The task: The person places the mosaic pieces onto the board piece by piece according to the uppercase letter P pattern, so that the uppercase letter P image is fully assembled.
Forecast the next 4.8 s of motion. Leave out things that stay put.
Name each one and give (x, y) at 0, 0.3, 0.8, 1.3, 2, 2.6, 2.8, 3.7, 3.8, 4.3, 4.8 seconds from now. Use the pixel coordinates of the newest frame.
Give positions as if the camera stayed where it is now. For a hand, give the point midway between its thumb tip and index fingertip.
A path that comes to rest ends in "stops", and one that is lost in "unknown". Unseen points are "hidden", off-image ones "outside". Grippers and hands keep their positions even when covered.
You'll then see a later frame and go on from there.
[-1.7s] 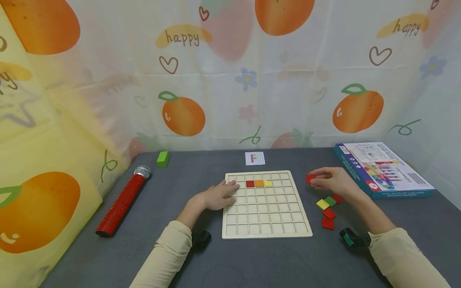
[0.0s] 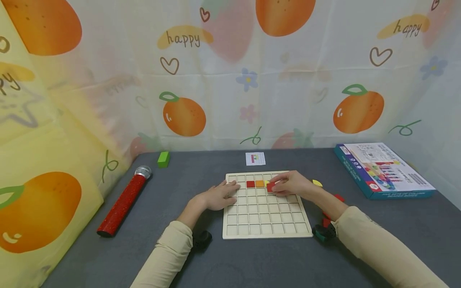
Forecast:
red square mosaic tile: (271, 187) (264, 189) (258, 189) (254, 190) stops
right hand: (267, 185) (260, 187) (253, 187) (249, 187) (247, 188) (249, 184) (251, 182) (284, 179) (287, 180) (299, 187) (310, 196)

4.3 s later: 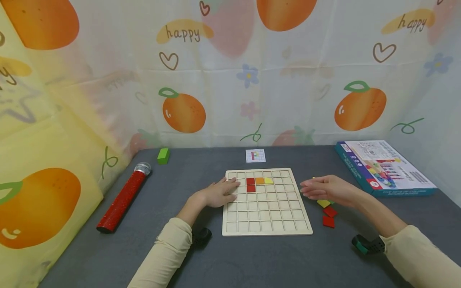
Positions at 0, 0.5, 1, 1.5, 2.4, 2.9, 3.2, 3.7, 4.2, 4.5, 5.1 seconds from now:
red square mosaic tile: (328, 222) (328, 222) (328, 222) (328, 222) (326, 220) (325, 220) (326, 218) (324, 210) (315, 203) (309, 200) (294, 196)
right hand: (300, 184) (310, 193) (323, 205) (325, 209) (317, 213) (313, 215) (312, 215) (313, 209) (308, 201) (302, 197) (288, 193)

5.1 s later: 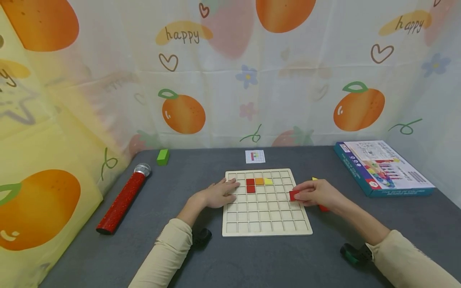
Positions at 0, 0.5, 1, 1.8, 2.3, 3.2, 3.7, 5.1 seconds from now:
red square mosaic tile: (294, 196) (280, 192) (270, 192) (260, 195) (255, 195) (253, 196) stops
right hand: (288, 193) (275, 190) (266, 190) (254, 192) (250, 192) (248, 192) (248, 193) (249, 189)

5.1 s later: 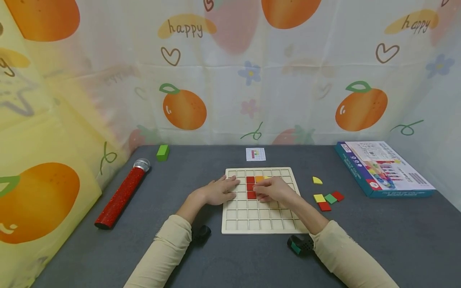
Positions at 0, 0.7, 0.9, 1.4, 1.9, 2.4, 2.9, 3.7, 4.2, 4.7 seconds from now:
right hand: (249, 187) (254, 185) (260, 184) (279, 180) (296, 181) (307, 185) (318, 189) (323, 194) (318, 195) (310, 202)

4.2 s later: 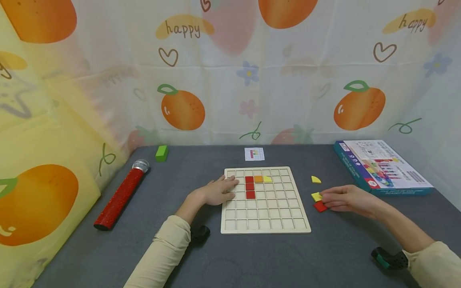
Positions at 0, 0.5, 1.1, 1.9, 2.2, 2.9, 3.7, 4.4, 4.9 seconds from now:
red square mosaic tile: (321, 206) (316, 208) (315, 207) (315, 203) (313, 200) (299, 198) (280, 198) (267, 199) (260, 201)
right hand: (317, 194) (309, 201) (305, 206) (305, 202) (306, 199) (293, 196) (275, 196) (263, 197) (255, 199)

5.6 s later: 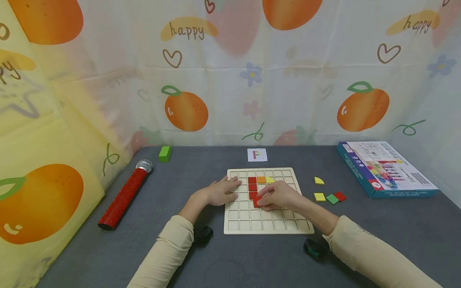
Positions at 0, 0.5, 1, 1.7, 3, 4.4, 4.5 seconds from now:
right hand: (252, 200) (250, 201) (251, 200) (254, 197) (287, 183) (319, 174) (320, 174)

